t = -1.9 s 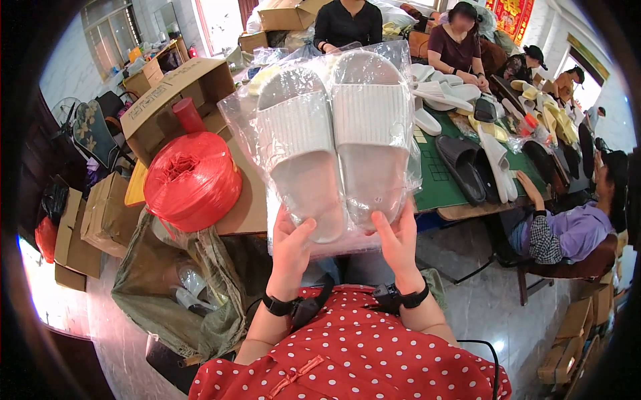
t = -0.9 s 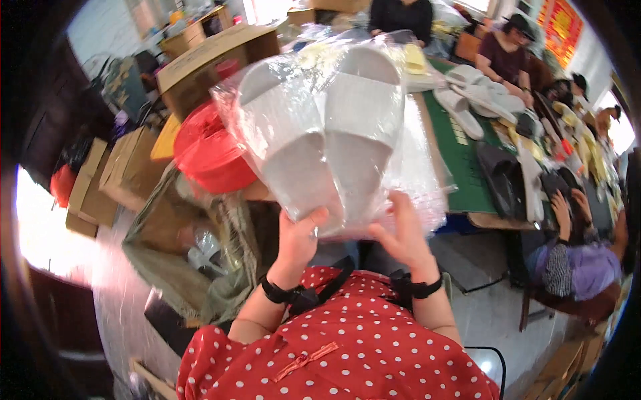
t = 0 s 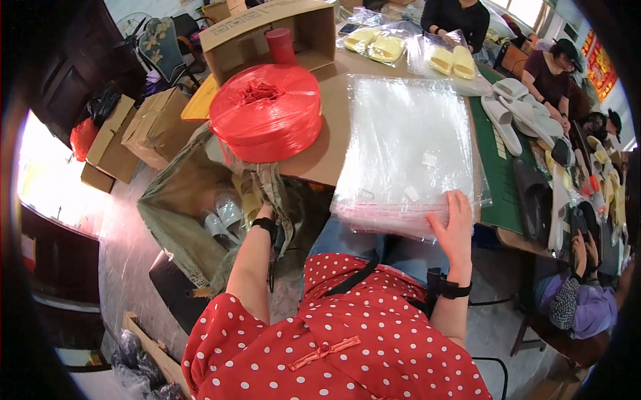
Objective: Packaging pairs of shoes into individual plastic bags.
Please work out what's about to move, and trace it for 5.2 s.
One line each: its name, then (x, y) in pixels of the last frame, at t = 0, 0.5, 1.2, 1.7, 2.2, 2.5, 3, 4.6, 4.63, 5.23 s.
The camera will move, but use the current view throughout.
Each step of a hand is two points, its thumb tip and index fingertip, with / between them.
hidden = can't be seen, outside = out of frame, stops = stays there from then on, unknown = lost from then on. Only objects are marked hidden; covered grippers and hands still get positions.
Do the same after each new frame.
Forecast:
pair of black slippers: (533, 198) (533, 198) (533, 198) (529, 195) (516, 191) (509, 188) (509, 185) (509, 204) (509, 205) (507, 214)
left hand: (263, 199)/(268, 206) (269, 204)/(273, 207) (380, 201)/(386, 175) (380, 202)/(384, 178) (380, 202)/(385, 177) (381, 203)/(385, 177) (383, 204)/(386, 178) (367, 187)/(367, 174) (367, 187)/(368, 174) (395, 184)/(405, 173)
right hand: (431, 216)/(451, 194) (429, 214)/(451, 192) (441, 210)/(454, 194) (516, 219)/(539, 215) (479, 207)/(498, 202) (503, 187)/(515, 194) (515, 187)/(515, 197) (510, 213)/(510, 225) (512, 214)/(511, 226) (498, 229)/(499, 231)

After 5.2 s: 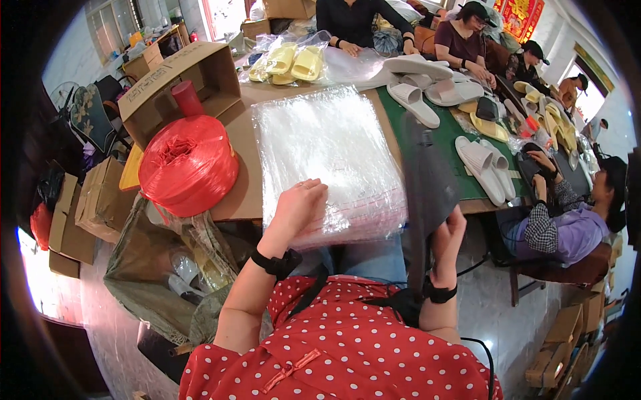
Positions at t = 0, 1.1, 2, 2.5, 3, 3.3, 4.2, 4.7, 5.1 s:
pair of black slippers: (429, 190) (346, 179) (325, 162) stops
left hand: (317, 199)/(324, 186) (345, 204)/(356, 187) (280, 211)/(270, 180) (270, 218)/(261, 191) (251, 236)/(249, 205) (274, 237)/(281, 221) (281, 189)/(281, 206) (284, 195)/(278, 183) (312, 204)/(309, 181)
right hand: (430, 206)/(432, 208) (356, 188)/(362, 187) (326, 210)/(328, 193) (386, 199)/(389, 187) (408, 211)/(397, 192) (394, 225)/(385, 218) (391, 190)/(397, 188) (316, 224)/(313, 197) (346, 209)/(347, 184)

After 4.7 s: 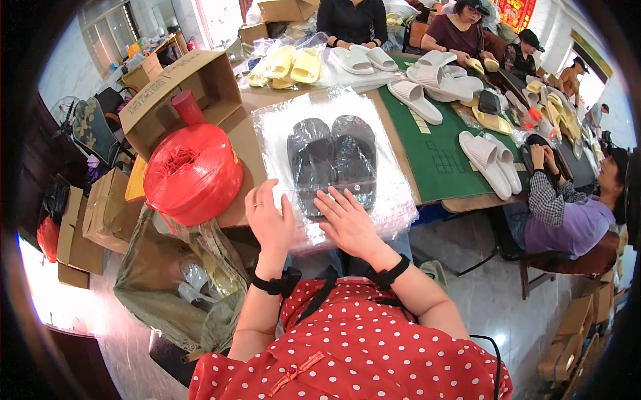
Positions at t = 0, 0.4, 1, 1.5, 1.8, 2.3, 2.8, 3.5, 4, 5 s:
pair of black slippers: (332, 165) (332, 165) (332, 165) (332, 165) (332, 165) (336, 162) (330, 142) (309, 156) (106, 248) hidden
clear plastic bag: (329, 158) (327, 155) (327, 154) (328, 154) (328, 156) (329, 155) (325, 137) (318, 147) (110, 244) hidden
left hand: (288, 199)/(282, 187) (317, 206)/(313, 183) (316, 205)/(312, 182) (316, 205)/(312, 183) (316, 204)/(285, 181) (316, 204)/(291, 179) (310, 211)/(289, 175) (326, 227)/(315, 201) (156, 264)/(141, 266) (216, 248)/(218, 249)
right hand: (322, 226)/(318, 199) (351, 210)/(352, 184) (355, 198)/(369, 167) (349, 208)/(356, 183) (363, 196)/(379, 178) (364, 194)/(377, 179) (366, 198)/(386, 171) (347, 215)/(363, 188) (360, 204)/(362, 182) (348, 213)/(351, 203)

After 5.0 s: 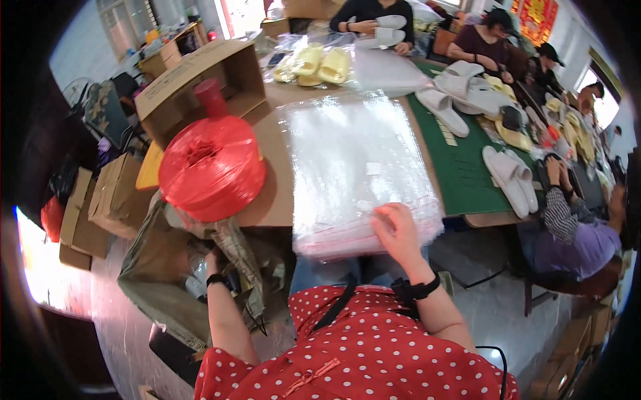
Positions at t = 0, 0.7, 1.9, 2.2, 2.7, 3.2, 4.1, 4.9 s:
pair of white slippers: (511, 179) (511, 179) (464, 178) (461, 177) (462, 174) (371, 182) (448, 194) (390, 243)
left hand: (241, 240)/(242, 241) (353, 237)/(356, 209) (353, 238)/(354, 211) (353, 237)/(353, 211) (354, 238)/(354, 213) (355, 238)/(354, 212) (356, 237)/(357, 210) (341, 192)/(345, 188)
right hand: (379, 224)/(383, 213) (457, 195)/(463, 187) (465, 188)/(480, 179) (461, 183)/(474, 173) (465, 167)/(470, 169) (382, 182)/(390, 181) (456, 193)/(460, 201) (408, 254)/(416, 250)

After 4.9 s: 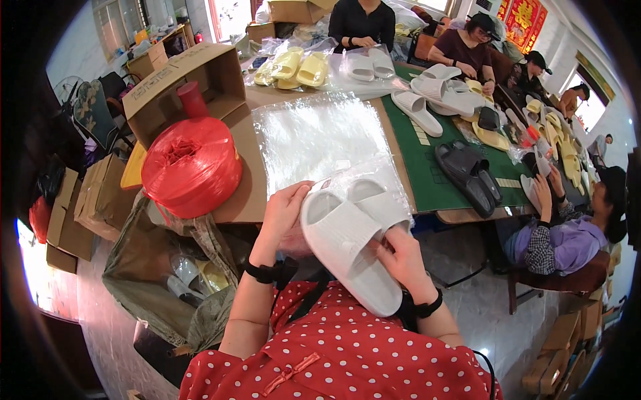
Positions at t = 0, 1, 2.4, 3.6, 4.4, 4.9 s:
pair of white slippers: (356, 235) (379, 226) (335, 160) stops
left hand: (305, 188)/(309, 184) (338, 216)/(351, 199) (257, 198)/(269, 204) (275, 211)/(279, 216) (277, 203)/(283, 196) (285, 201)/(285, 201)
right hand: (375, 246)/(383, 242) (376, 231)/(383, 227) (355, 275)/(356, 275) (393, 200)/(391, 204) (408, 181)/(405, 182) (396, 177)/(401, 173)

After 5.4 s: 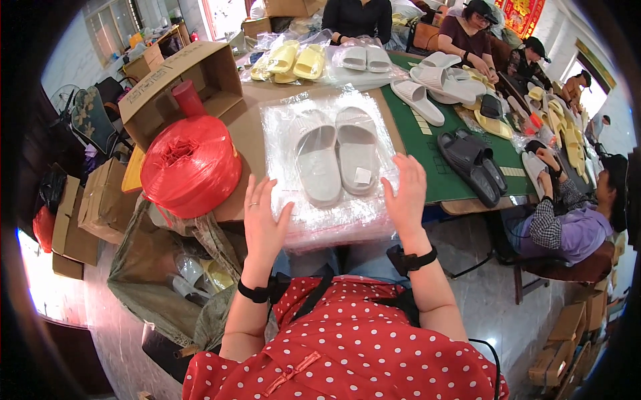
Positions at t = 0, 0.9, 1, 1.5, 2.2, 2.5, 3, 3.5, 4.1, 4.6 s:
left hand: (290, 205)/(280, 183) (321, 212)/(320, 185) stops
right hand: (384, 180)/(392, 160) (355, 199)/(355, 177) unknown

